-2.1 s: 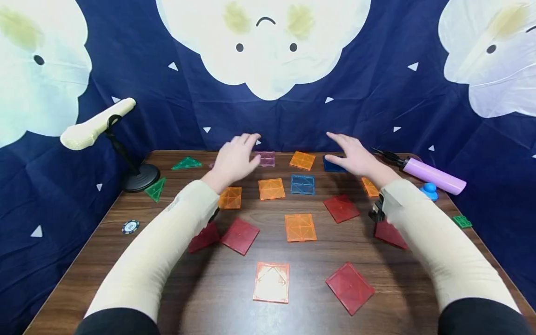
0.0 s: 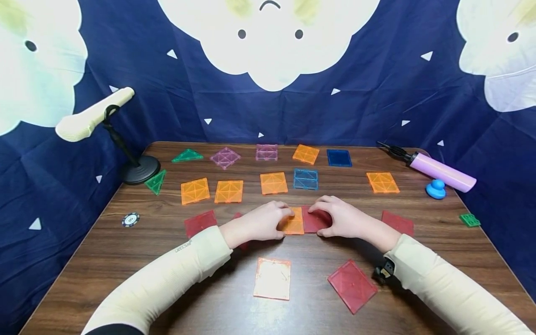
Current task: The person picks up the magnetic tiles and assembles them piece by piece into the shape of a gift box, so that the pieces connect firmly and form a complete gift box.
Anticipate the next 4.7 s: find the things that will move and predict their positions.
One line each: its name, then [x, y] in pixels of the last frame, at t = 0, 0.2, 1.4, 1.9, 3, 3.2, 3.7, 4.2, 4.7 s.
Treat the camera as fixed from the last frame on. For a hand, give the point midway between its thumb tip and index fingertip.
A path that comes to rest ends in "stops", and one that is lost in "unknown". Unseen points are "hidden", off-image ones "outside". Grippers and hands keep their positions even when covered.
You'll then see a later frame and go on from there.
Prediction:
light blue square magnetic tile: [306, 180] [306, 180] [313, 194] stops
orange square magnetic tile: [274, 183] [274, 183] [274, 183] [274, 183] [284, 192] stops
red square magnetic tile: [398, 224] [398, 224] [398, 224] [398, 224] [398, 224] [398, 224] [398, 224] [397, 223] [373, 211]
left hand: [283, 226] [283, 226] [283, 226] [282, 218] [273, 194] [276, 197] [290, 213] [294, 220] [294, 221]
right hand: [306, 223] [304, 207] [304, 199] [304, 210] [301, 219] unknown

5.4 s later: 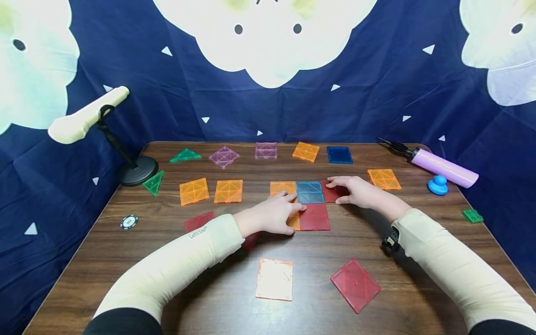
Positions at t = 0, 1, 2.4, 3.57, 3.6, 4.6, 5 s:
orange square magnetic tile: [384, 179] [385, 198] [342, 216] stops
red square magnetic tile: [250, 240] [250, 240] [250, 240] [262, 215] stops
orange square magnetic tile: [229, 191] [229, 191] [229, 191] [229, 191] [229, 191] [246, 189] [259, 192]
left hand: [294, 220] [294, 220] [268, 210] [258, 220] [258, 220] [240, 195] [254, 198]
right hand: [325, 195] [372, 202] [324, 218] stops

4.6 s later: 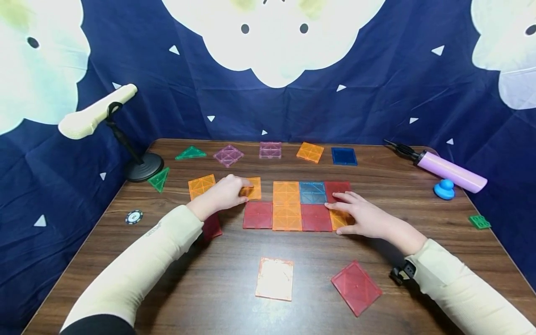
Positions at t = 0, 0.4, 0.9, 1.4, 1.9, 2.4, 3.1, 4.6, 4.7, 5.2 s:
orange square magnetic tile: [249, 188] [262, 191] stops
orange square magnetic tile: [310, 153] [310, 153] [310, 153] [310, 152] [309, 167] [309, 172] stops
purple square magnetic tile: [271, 150] [271, 150] [271, 150] [271, 150] [271, 150] [271, 150] [273, 152] [287, 172] stops
left hand: [243, 193] [257, 197] [273, 217] stops

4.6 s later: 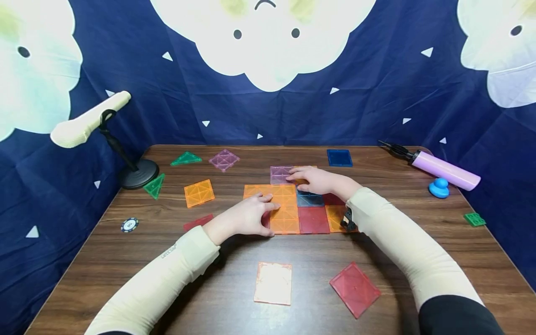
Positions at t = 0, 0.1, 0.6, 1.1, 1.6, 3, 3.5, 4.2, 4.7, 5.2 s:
red square magnetic tile: [354, 289] [354, 289] [354, 289] [354, 289] [354, 289] [321, 248] stops
orange square magnetic tile: [273, 284] [273, 284] [273, 284] [273, 284] [273, 284] [273, 284] [273, 284] [281, 257] [286, 248] [288, 248]
left hand: [270, 221] [270, 221] [270, 221] [272, 218] [292, 232] [309, 261] [294, 271] [275, 263] [279, 258] [301, 252]
right hand: [285, 184] [290, 188] [323, 215] [326, 220] stops

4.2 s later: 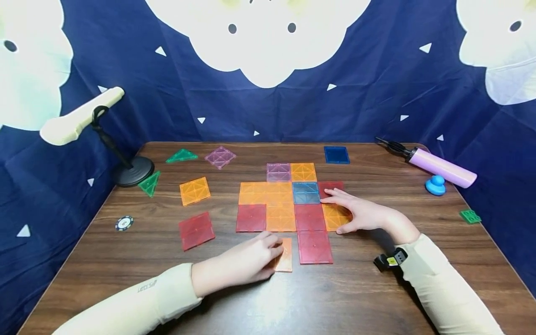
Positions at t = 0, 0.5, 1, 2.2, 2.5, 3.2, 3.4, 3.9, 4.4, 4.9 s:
red square magnetic tile: [331, 189] [331, 189] [331, 189] [329, 186] [328, 185] [322, 182] stops
orange square magnetic tile: [338, 217] [338, 217] [338, 217] [336, 211] [335, 210] [328, 208] stops
red square magnetic tile: [251, 218] [251, 218] [251, 218] [251, 218] [251, 218] [251, 218] [251, 218] [250, 216] [252, 213] [258, 209]
orange square magnetic tile: [253, 194] [253, 194] [253, 194] [253, 194] [253, 194] [253, 194] [253, 194] [252, 192] [253, 189] [259, 184]
red square magnetic tile: [315, 248] [315, 248] [315, 248] [314, 230] [317, 226] stops
orange square magnetic tile: [277, 255] [282, 246] [284, 247] hidden hidden [280, 222] stops
left hand: [271, 262] [275, 256] [297, 251] [301, 234] [302, 228] [302, 234] [297, 227] [234, 194] [232, 192] [248, 202]

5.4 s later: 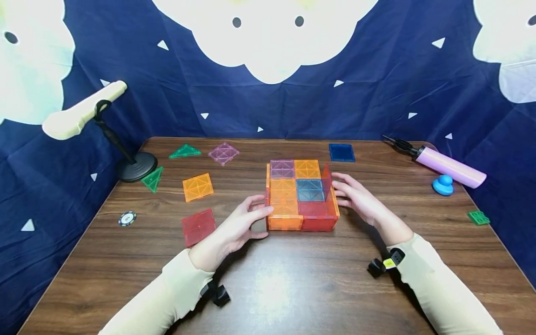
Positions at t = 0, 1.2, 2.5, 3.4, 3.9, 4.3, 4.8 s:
orange square magnetic tile: [285, 208] [275, 198] stops
red square magnetic tile: [312, 208] [285, 217] [276, 212] stops
light blue square magnetic tile: [310, 190] [308, 206] [305, 211] stops
orange square magnetic tile: [284, 190] [298, 189] [302, 194] stops
red square magnetic tile: [327, 181] [324, 216] [310, 227] stops
orange square magnetic tile: [334, 206] [295, 231] [276, 228] stops
red square magnetic tile: [268, 206] [266, 180] [275, 174] stops
orange square magnetic tile: [268, 180] [290, 170] [302, 173] stops
orange square magnetic tile: [307, 169] [334, 197] [334, 211] [326, 205] stops
purple square magnetic tile: [283, 168] [319, 179] [326, 183] [321, 181] stops
red square magnetic tile: [319, 224] [270, 223] [259, 209] stops
orange square magnetic tile: [286, 222] [257, 196] [258, 184] stops
dark blue square magnetic tile: [342, 153] [342, 153] [342, 153] [340, 153] [340, 169] [341, 169] [310, 149]
left hand: [261, 203] [240, 186] [251, 190] stops
right hand: [327, 177] [338, 186] [334, 192] [331, 160] [336, 179] [333, 172] [299, 153]

